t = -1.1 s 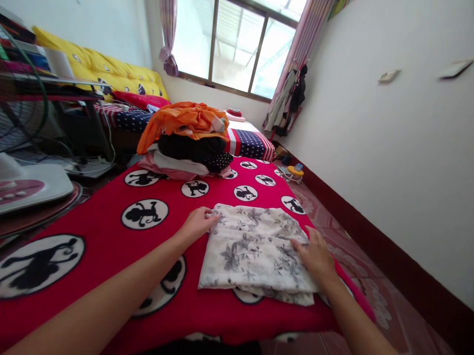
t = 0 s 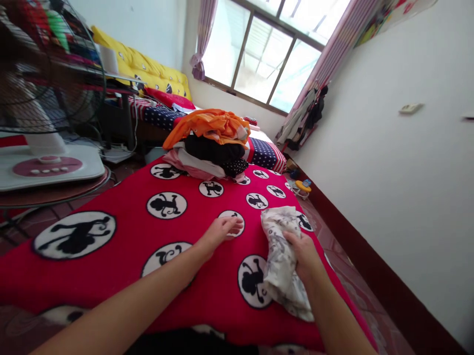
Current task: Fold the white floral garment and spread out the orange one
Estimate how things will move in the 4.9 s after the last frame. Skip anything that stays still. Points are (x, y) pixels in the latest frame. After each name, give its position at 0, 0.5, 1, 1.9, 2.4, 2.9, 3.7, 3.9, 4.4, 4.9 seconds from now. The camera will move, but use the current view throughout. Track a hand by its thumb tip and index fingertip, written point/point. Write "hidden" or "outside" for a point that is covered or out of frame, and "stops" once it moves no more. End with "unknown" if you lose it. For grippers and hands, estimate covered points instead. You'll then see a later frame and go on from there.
white floral shirt: (284, 258) (235, 171) (222, 228) (225, 228) (234, 234) (232, 233) (237, 233) (237, 233) (233, 231) (234, 230)
left hand: (241, 215)/(243, 223) (156, 200)/(165, 200) (142, 202)/(153, 200) (181, 243)/(191, 249) (193, 205)/(200, 201) (202, 190)/(204, 187) (184, 227)/(188, 226) (174, 247)/(179, 248) (163, 234)/(177, 228) (160, 226)/(165, 227)
right hand: (280, 230)/(279, 228) (267, 141)/(264, 138) (256, 219)/(253, 217) (250, 255)/(249, 258) (215, 219)/(214, 208) (226, 206)/(226, 202) (205, 217)/(207, 206) (205, 226)/(202, 227) (212, 240)/(201, 233) (210, 232)/(206, 232)

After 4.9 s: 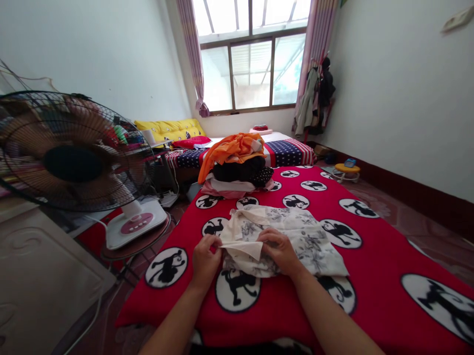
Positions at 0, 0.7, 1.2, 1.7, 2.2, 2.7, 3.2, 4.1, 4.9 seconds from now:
white floral shirt: (281, 238) (281, 239) (281, 239) (283, 239) (282, 239) (283, 238) (284, 237) (279, 241) (268, 248)
left hand: (217, 249)/(221, 248) (231, 243)/(225, 233) (221, 245)/(218, 238) (231, 244)/(230, 240) (232, 245)/(226, 241) (225, 238)/(221, 235) (224, 242)/(225, 237) (234, 249)/(223, 235) (227, 217)/(217, 210)
right hand: (259, 244)/(256, 245) (257, 255)/(251, 256) (255, 253)/(261, 265) (253, 256)/(253, 252) (255, 249)/(255, 249) (253, 255)/(254, 253) (261, 239)/(261, 242) (308, 226)/(316, 227) (304, 269)/(301, 272)

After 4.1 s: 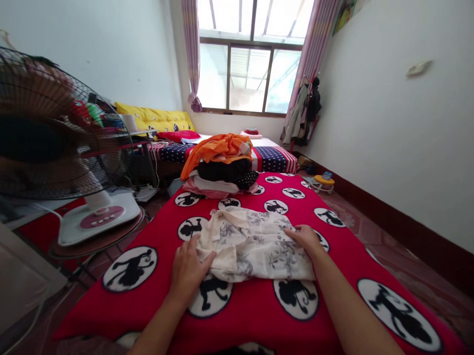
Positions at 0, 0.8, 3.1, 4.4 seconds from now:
white floral shirt: (256, 244) (244, 251) (293, 180) (297, 185)
left hand: (210, 250)/(200, 234) (206, 216)/(197, 208) (285, 191)/(281, 183) (237, 235)/(232, 223)
right hand: (285, 230)/(292, 232) (276, 272)/(273, 275) (309, 189)/(315, 186) (310, 235)/(320, 230)

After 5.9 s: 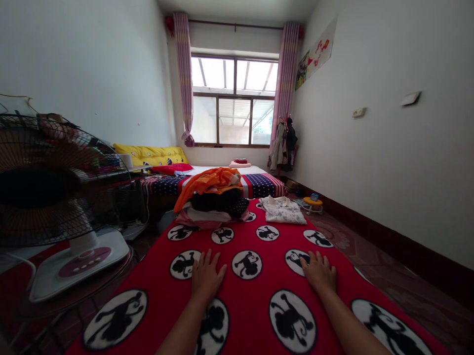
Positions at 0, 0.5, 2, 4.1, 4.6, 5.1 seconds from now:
orange hooded jacket: (210, 182) (210, 182) (210, 182) (212, 180) (229, 174) (253, 267)
left hand: (224, 265)/(218, 253) (225, 266)/(218, 254) (264, 224)/(261, 219) (229, 181)/(227, 164) (231, 154)/(232, 153) (210, 249)/(207, 243)

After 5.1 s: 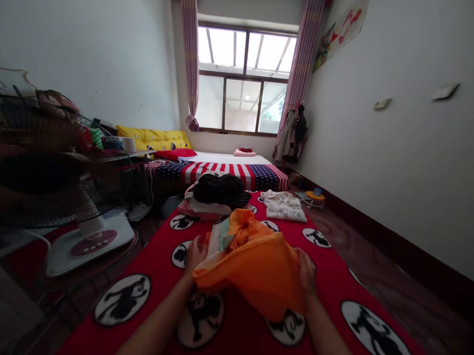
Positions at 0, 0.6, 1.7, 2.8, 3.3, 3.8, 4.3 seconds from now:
orange hooded jacket: (250, 261) (238, 274) (267, 251) (259, 255) (259, 261) (255, 222) (254, 235)
left hand: (210, 243)/(207, 237) (203, 262)/(208, 256) (200, 259)/(202, 253) (174, 259)/(182, 251) (225, 282)/(231, 260) unknown
right hand: (301, 255)/(291, 247) (280, 271)/(284, 257) (281, 239)/(286, 238) (351, 274)/(358, 263) (292, 282)/(295, 252) (314, 217)/(311, 211) (274, 266)/(269, 248)

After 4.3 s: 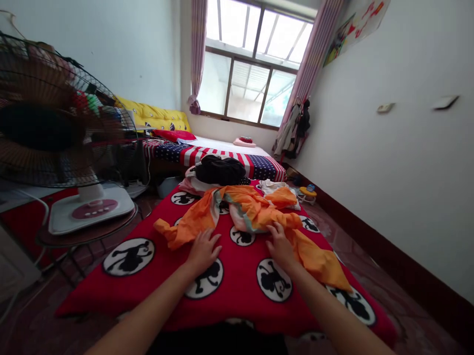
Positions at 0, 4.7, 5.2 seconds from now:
orange hooded jacket: (252, 215) (239, 248) (247, 243)
left hand: (220, 245)/(222, 235) (210, 238)/(218, 222) (219, 231)/(223, 227)

